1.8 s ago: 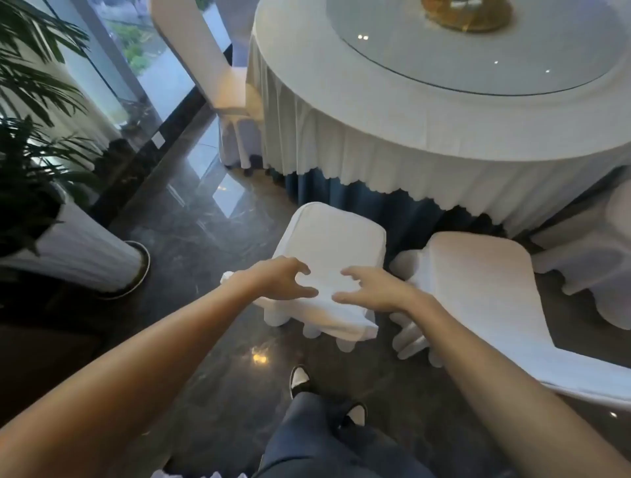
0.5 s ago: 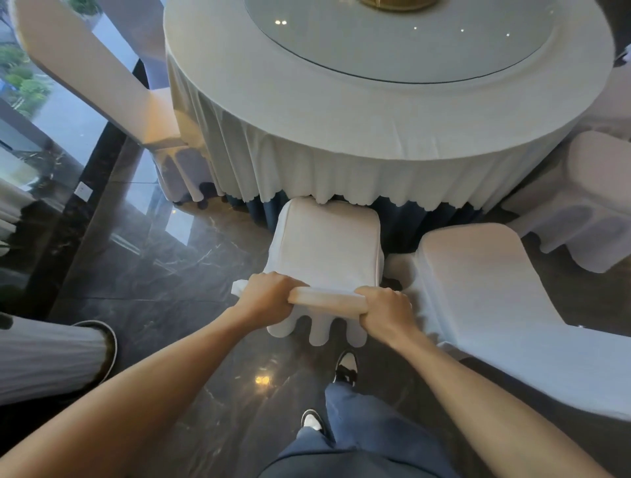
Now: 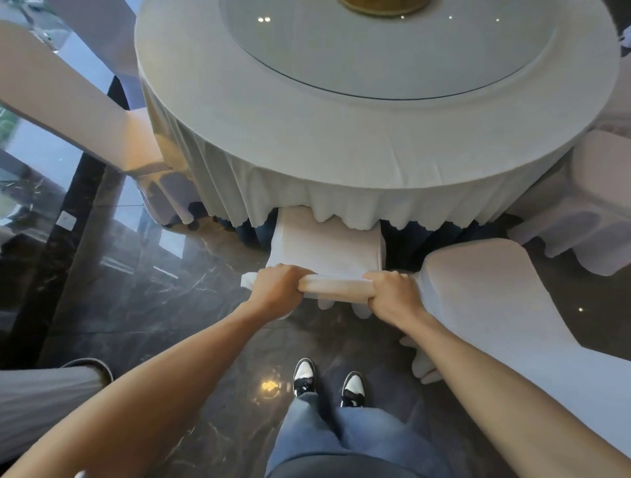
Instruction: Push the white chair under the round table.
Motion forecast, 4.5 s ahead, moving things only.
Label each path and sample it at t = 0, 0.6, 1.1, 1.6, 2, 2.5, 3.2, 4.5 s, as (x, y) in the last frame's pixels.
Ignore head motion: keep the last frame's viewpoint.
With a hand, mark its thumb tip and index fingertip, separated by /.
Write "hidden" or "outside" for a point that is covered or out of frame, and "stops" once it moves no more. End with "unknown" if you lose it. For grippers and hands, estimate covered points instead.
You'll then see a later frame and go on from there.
white covered chair: (518, 340) (518, 340) (518, 340) (518, 340) (521, 345) (507, 335) (457, 274) (498, 250)
left hand: (294, 287)/(318, 277) (302, 270)/(312, 263) (448, 304)/(448, 282) outside outside outside (500, 303)/(506, 293) outside
right hand: (371, 296)/(367, 290) (362, 283)/(358, 266) (468, 314)/(469, 291) outside outside outside (579, 316)/(574, 308) outside

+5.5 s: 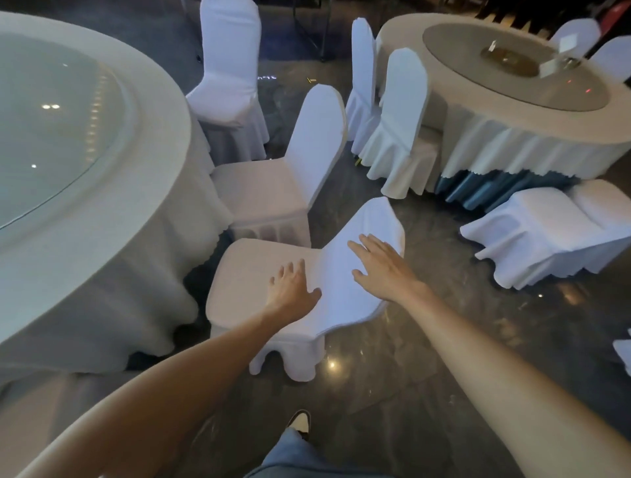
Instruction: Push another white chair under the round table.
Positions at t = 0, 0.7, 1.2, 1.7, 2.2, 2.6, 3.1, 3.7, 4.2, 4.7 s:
white covered chair: (311, 281) (305, 289) (303, 292) (276, 280) (243, 272) (232, 273) (231, 272) (227, 270) (224, 284) (224, 284)
left hand: (322, 283)/(304, 257) (409, 273)/(385, 263) (392, 272)/(386, 271) (356, 244)/(350, 244) (305, 219)/(300, 217) (292, 216)/(282, 212) (290, 224)/(278, 215) (291, 214)/(280, 208) (319, 133)/(295, 136) (340, 126)/(333, 124)
right hand: (357, 264)/(354, 236) (409, 243)/(385, 235) (393, 228)/(383, 231) (355, 215)/(350, 214) (305, 190)/(302, 191) (295, 186)/(291, 187) (298, 185)/(290, 185) (294, 176)/(285, 176) (314, 115)/(298, 111) (334, 98)/(319, 99)

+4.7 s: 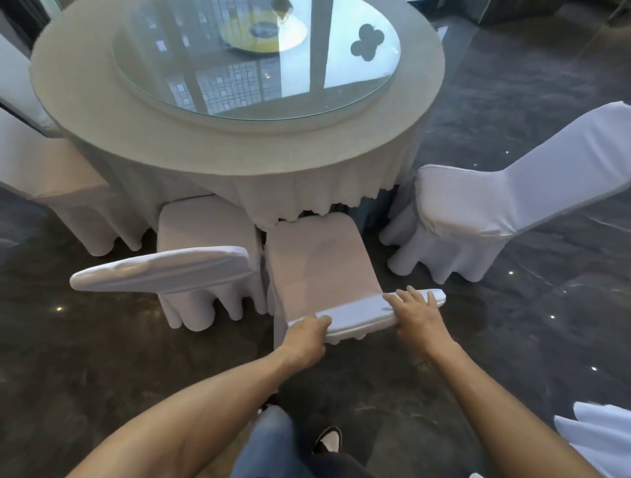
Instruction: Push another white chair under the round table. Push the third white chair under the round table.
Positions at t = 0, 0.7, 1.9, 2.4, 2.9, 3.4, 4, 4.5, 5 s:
white covered chair: (335, 296) (335, 259) (337, 239) stops
white covered chair: (493, 202) (493, 202) (493, 202) (493, 202) (493, 202) (493, 202) (501, 197) (479, 196) (452, 179)
left hand: (320, 345)/(329, 331) (324, 258)/(335, 250) (458, 186)/(449, 178) (549, 149)/(532, 134) (606, 127)/(579, 106) outside outside/(625, 151) (574, 185)/(570, 173) (506, 171)/(505, 169)
right hand: (402, 327)/(386, 297) (394, 243)/(384, 239) (489, 181)/(476, 170) (575, 152)/(570, 132) (621, 117)/(619, 96) outside outside (599, 155)/(597, 153) (534, 146)/(527, 147)

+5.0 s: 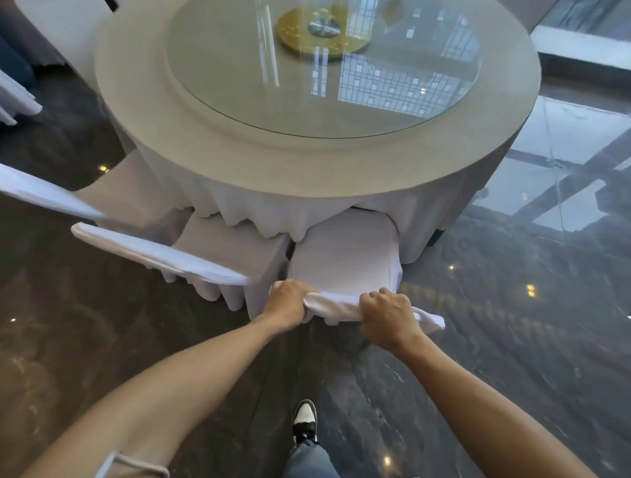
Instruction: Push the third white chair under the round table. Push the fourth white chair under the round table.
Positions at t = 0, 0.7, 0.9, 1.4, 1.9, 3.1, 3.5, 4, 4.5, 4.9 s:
white covered chair: (345, 286) (347, 282) (349, 285) (359, 265) (421, 260) hidden hidden hidden hidden hidden
white covered chair: (527, 12) (527, 12) (527, 12) (527, 12) (527, 12) (527, 12) (527, 12) (527, 12) (527, 12) outside
left hand: (302, 314)/(308, 312) (305, 300)/(318, 296) (305, 295)/(317, 296) (313, 284)/(314, 276) (455, 214)/(442, 203) outside/(616, 40) (630, 11)/(613, 17) outside outside outside
right hand: (366, 315)/(369, 310) (364, 315)/(359, 304) (364, 309)/(361, 300) (370, 298)/(361, 279) (533, 251)/(522, 246) outside outside outside outside outside

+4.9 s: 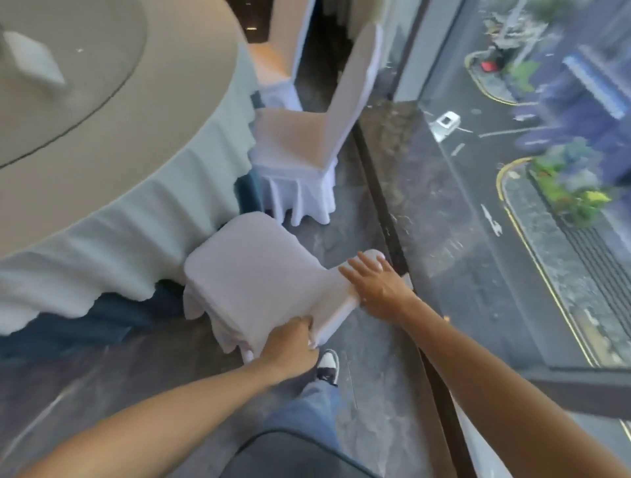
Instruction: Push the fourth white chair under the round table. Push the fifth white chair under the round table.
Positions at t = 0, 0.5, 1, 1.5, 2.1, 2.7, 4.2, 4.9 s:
white covered chair: (291, 296) (297, 281) (284, 243) (264, 216) (251, 209) (248, 224) stops
white covered chair: (315, 143) (315, 143) (315, 143) (315, 143) (315, 143) (315, 143) (281, 98) (280, 100)
left hand: (316, 346)/(311, 333) (337, 305)/(333, 289) (339, 228)/(335, 219) (306, 172)/(297, 165) (283, 154)/(272, 148) (331, 71)/(302, 68) (306, 38)/(296, 36) outside
right hand: (367, 300)/(347, 272) (372, 265)/(361, 260) (356, 182)/(348, 187) (316, 136)/(312, 140) (293, 131)/(281, 131) (323, 61)/(304, 62) (304, 6)/(297, 13) outside

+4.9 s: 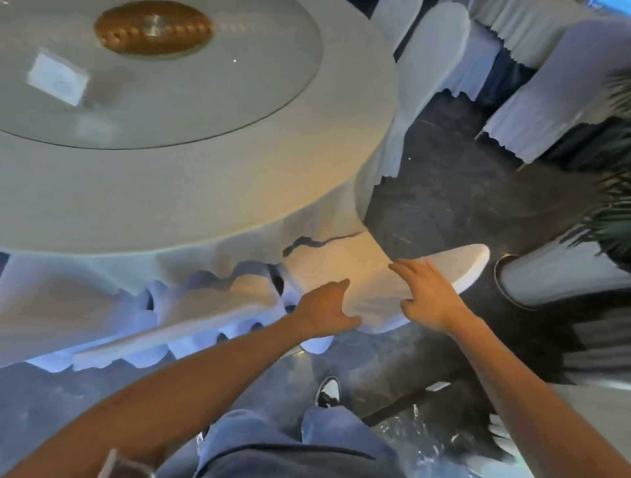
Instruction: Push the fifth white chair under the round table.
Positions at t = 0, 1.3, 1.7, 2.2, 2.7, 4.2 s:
white covered chair: (207, 317) (207, 317) (207, 317) (215, 310) (216, 303) (188, 308)
white covered chair: (365, 281) (339, 265) (336, 267) (346, 265) (344, 265) (362, 261)
left hand: (362, 316)/(348, 275) (337, 272)/(345, 256) (314, 293)/(304, 272) (232, 314)/(238, 302) (239, 302)/(245, 292) (166, 334)/(167, 327)
right hand: (406, 303)/(393, 264) (398, 253)/(393, 252) (366, 266)/(361, 251) (339, 278)/(337, 269) (336, 275)/(335, 266) (244, 249)/(251, 247)

